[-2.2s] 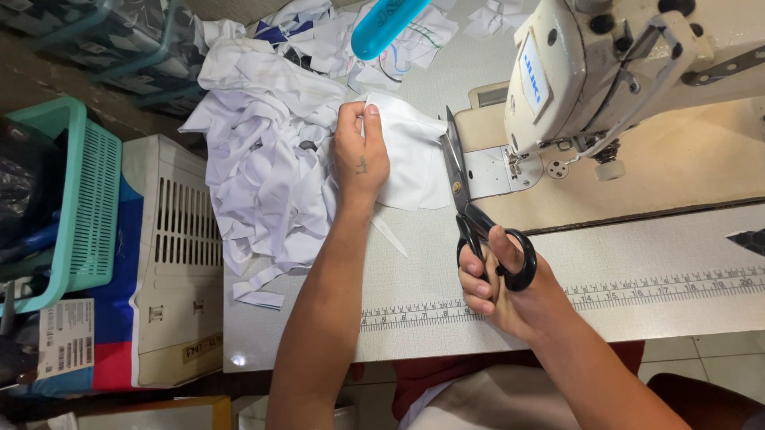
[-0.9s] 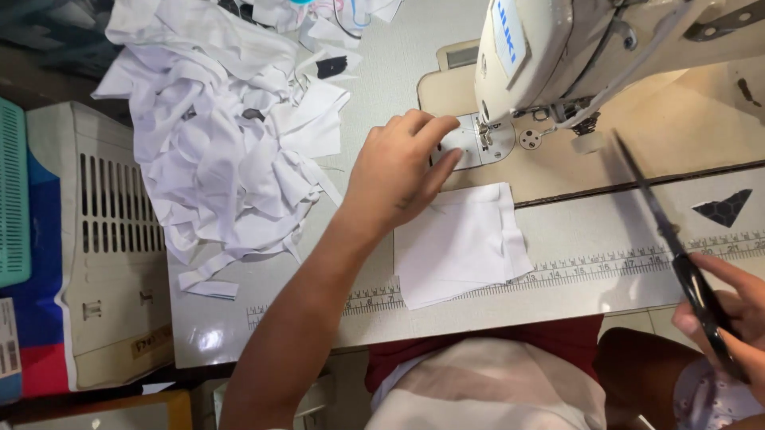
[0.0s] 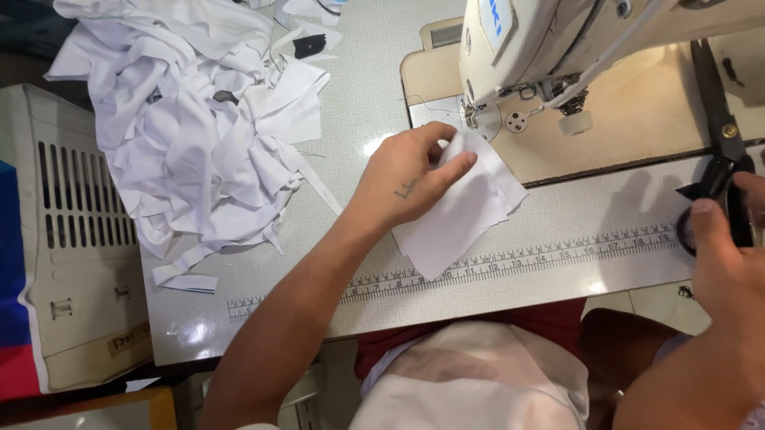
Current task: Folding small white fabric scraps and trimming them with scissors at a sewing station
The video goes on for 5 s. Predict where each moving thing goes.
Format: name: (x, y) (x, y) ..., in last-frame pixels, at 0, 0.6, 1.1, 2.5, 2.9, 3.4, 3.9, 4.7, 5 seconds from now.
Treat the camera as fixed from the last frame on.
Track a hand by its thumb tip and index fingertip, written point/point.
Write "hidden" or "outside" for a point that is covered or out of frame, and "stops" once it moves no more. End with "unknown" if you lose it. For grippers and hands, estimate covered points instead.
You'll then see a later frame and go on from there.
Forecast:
black tailor's scissors: (706, 183) (740, 145) stops
small white sewn fabric piece: (464, 209) (485, 204) (482, 202) (467, 191) (466, 188) (466, 185) (469, 187) (483, 162) (469, 147)
left hand: (469, 160)/(457, 156) (475, 150)/(472, 159) (464, 135)/(458, 153) (459, 174)/(452, 148) (458, 174)/(452, 145) (463, 175)/(450, 143) (466, 176)/(456, 139) (481, 222)/(480, 182) (485, 192)/(481, 189)

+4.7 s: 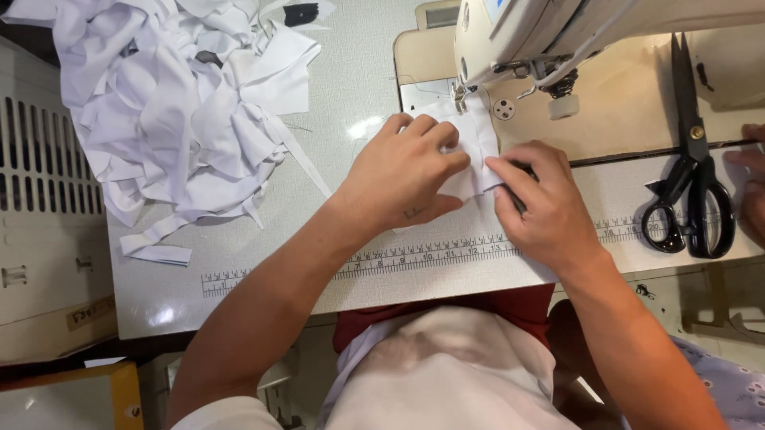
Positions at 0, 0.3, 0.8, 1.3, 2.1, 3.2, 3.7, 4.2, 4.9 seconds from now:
small white sewn fabric piece: (460, 146) (447, 129) (448, 130) (440, 135) (450, 143) (436, 139) (436, 140) (442, 159) (445, 159)
left hand: (455, 205)/(457, 166) (461, 176)/(457, 173) (462, 194)/(465, 174) (457, 190)/(457, 176) (473, 201)/(466, 163) (480, 186)/(480, 184) (472, 198)/(467, 200) (423, 173)/(425, 133) (428, 191)/(436, 141)
right hand: (496, 182)/(486, 160) (497, 170)/(495, 160) (490, 170)/(478, 164) (483, 189)/(475, 181) (493, 181)/(484, 174) (499, 176)/(504, 197) (491, 180)/(492, 187) (466, 206)/(465, 164) (465, 214)/(472, 168)

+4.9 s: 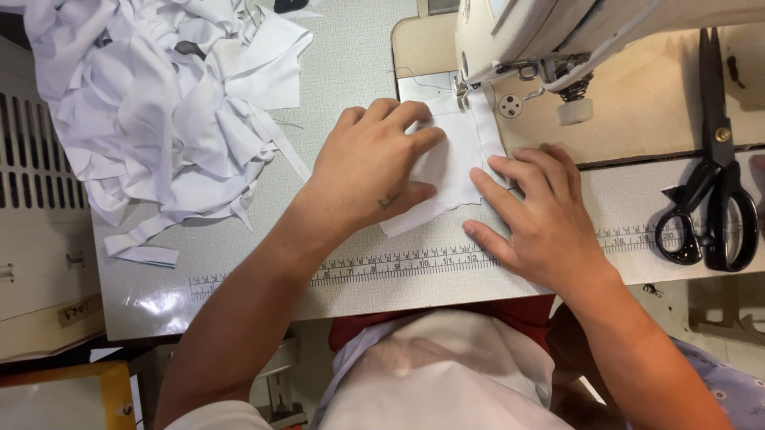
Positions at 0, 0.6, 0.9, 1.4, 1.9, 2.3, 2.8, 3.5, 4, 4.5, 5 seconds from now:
small white sewn fabric piece: (445, 161) (454, 144) (445, 137) (435, 110) (435, 98) (435, 99) (433, 84) (417, 100) (398, 153) (287, 70) (301, 85)
left hand: (426, 194)/(436, 141) (451, 168)/(437, 140) (444, 187)/(439, 144) (429, 141)/(429, 95) (451, 137)/(437, 89) (450, 135)/(438, 87) (446, 124)/(435, 79) (418, 98)/(393, 98) (373, 124)/(372, 120) (252, 49)/(254, 9) (294, 31)/outside
right hand: (465, 220)/(474, 172) (463, 222)/(473, 171) (462, 223)/(470, 168) (460, 217)/(473, 151) (456, 218)/(474, 145) (457, 217)/(474, 144) (456, 217)/(475, 142) (459, 217)/(476, 145) (459, 217)/(474, 146) (693, 216)/(721, 183) (711, 227)/(738, 198)

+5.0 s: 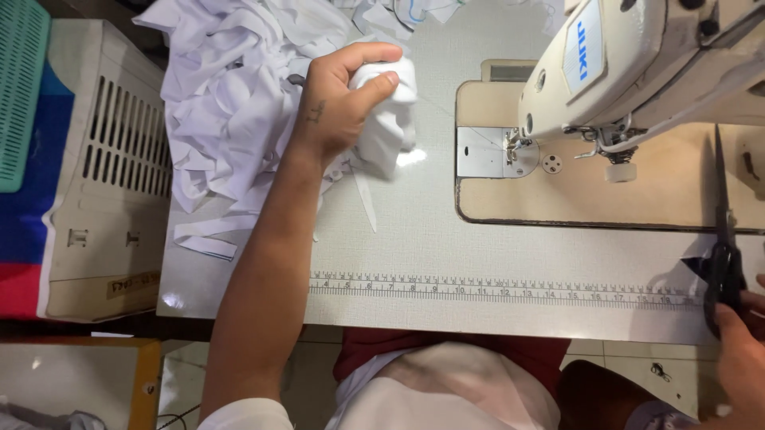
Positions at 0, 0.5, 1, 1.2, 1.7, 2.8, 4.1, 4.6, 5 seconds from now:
black tailor's scissors: (728, 233) (599, 328) (479, 246) (456, 214) (448, 182) (677, 256) (734, 222) stops
small white sewn fabric piece: (385, 117) (382, 114) (383, 122) (384, 117) (387, 118) (501, 241) (454, 178) (455, 224) (475, 210)
left hand: (392, 75)/(400, 48) (388, 66)/(399, 45) (393, 74)/(407, 51) (396, 76)/(410, 54) (399, 79)/(413, 57) (494, 203)/(528, 196) (420, 132)/(423, 131) (468, 203)/(476, 201) (471, 171)/(498, 151)
right hand: (724, 300)/(750, 275) (696, 412)/(658, 313) (535, 318)/(485, 255) (521, 293)/(458, 231) (493, 257)/(444, 205) (649, 318)/(687, 273) (686, 276)/(721, 253) (482, 247)/(514, 198) (508, 246)/(533, 196)

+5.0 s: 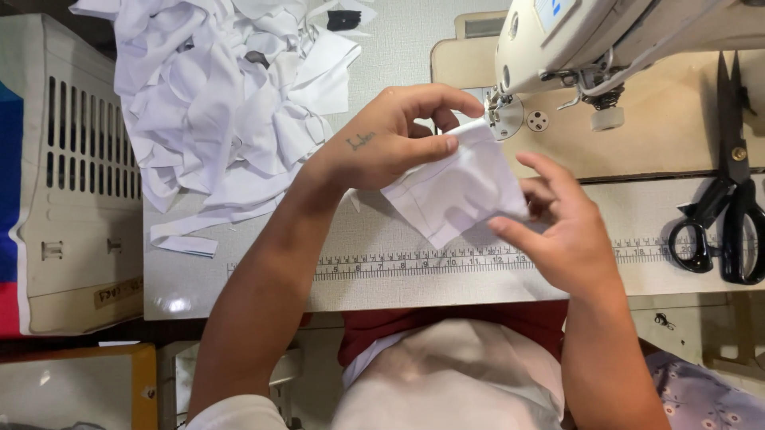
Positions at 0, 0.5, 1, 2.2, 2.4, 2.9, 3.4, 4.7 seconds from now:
small white sewn fabric piece: (460, 185) (472, 199) (476, 207) (479, 203) (479, 203) (483, 196) (492, 200) (510, 203)
left hand: (452, 144)/(478, 119) (441, 141)/(445, 121) (464, 150)/(463, 150) (457, 159)/(461, 156) (455, 157)/(464, 153) (459, 155)/(461, 153) (473, 175)/(479, 154) (461, 199)/(432, 186)
right hand: (499, 218)/(521, 164) (566, 185)/(574, 158) (523, 211)/(527, 205) (535, 211)/(543, 205) (537, 210)/(538, 201) (542, 185)/(542, 177) (543, 187)/(538, 160) (533, 188)/(538, 146)

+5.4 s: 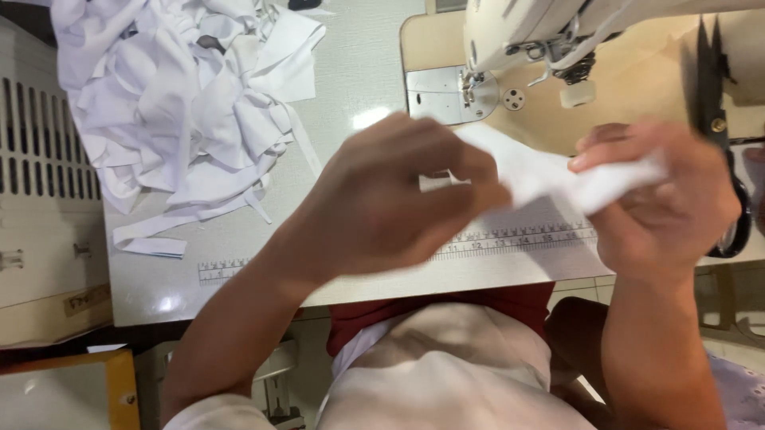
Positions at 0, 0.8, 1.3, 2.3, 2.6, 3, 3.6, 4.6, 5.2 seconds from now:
black tailor's scissors: (717, 131) (717, 131) (717, 131) (717, 131) (711, 140) (706, 148) (588, 242) (460, 241) (466, 234)
small white sewn fabric piece: (550, 173) (523, 195) (520, 188) (566, 204) (473, 177) stops
left hand: (489, 206)/(497, 194) (471, 234)/(480, 204) (414, 137)/(415, 133) (352, 95)/(332, 57) (483, 158)/(483, 147) (393, 121)/(391, 127) (384, 138)/(400, 127) (392, 128)/(389, 133) (390, 126)/(390, 129)
right hand: (567, 187)/(622, 132) (497, 210)/(491, 169) (490, 264)/(487, 240) (641, 177)/(641, 168) (694, 196)/(714, 164) (664, 214)/(713, 169) (642, 328)/(648, 228) (539, 302)/(512, 226) (551, 292)/(517, 225)

